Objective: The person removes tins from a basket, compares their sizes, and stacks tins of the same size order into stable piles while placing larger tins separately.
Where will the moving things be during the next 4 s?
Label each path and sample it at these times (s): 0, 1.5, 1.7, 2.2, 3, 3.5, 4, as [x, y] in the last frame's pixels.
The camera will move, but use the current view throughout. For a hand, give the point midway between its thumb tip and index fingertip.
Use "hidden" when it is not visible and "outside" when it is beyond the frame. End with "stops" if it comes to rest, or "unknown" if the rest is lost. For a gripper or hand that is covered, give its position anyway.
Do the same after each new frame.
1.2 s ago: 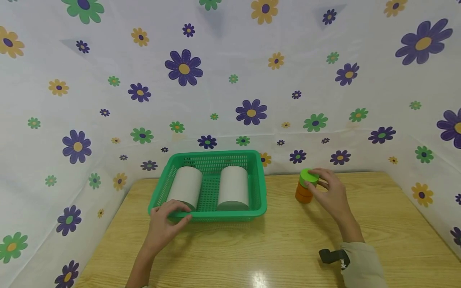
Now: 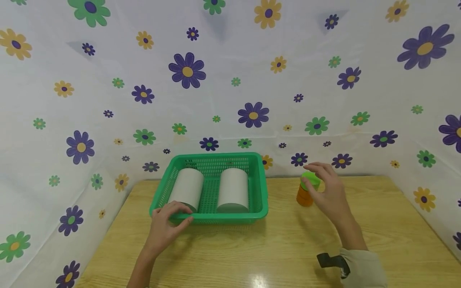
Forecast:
white tin: [233, 190] [233, 190] [233, 190] [232, 190] [224, 190] [220, 190] [218, 190]
right hand: [303, 173] [251, 186] [246, 184] [236, 182] [227, 178] [224, 176] [222, 178]

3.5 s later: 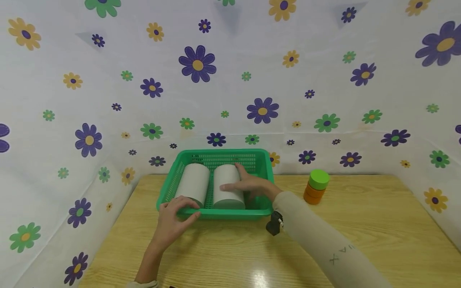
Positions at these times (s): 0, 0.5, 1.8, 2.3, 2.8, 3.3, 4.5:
white tin: [228, 186] [227, 186] [241, 175] [248, 176] [262, 175] [286, 174] [351, 159]
right hand: [231, 173] [229, 174] [246, 163] [253, 168] [268, 172] [293, 173] [357, 162]

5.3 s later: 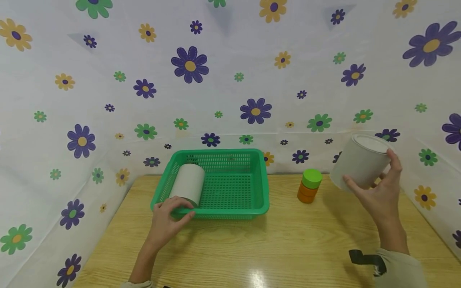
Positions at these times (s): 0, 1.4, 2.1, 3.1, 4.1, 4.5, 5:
white tin: [360, 163] [350, 180] [344, 177] stops
right hand: [363, 164] [351, 177] [348, 174] [354, 167] [309, 174] [289, 176] [262, 178]

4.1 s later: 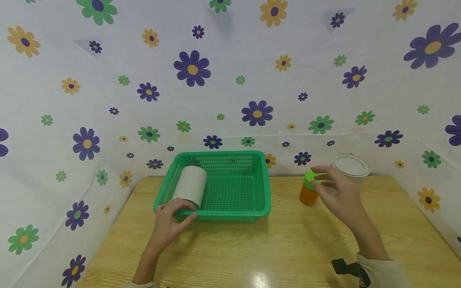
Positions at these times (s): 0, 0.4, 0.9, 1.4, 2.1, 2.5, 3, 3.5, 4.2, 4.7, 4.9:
right hand: [310, 176] [290, 178] [263, 180] [241, 178] [217, 174] [209, 174] [205, 173] [200, 172] [196, 174] stops

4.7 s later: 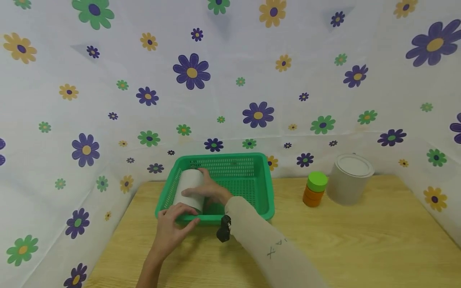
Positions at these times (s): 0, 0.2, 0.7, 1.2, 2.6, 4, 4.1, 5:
white tin: [189, 190] [189, 190] [188, 188] [194, 183] [214, 179] [266, 191] [270, 192] [315, 198]
right hand: [195, 179] [194, 179] [192, 177] [196, 172] [214, 169] [269, 189] [274, 190] [318, 200]

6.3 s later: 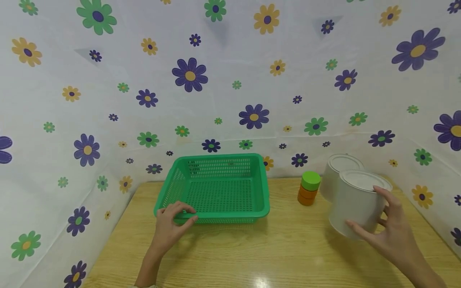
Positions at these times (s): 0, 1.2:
white tin: [359, 204] [365, 214]

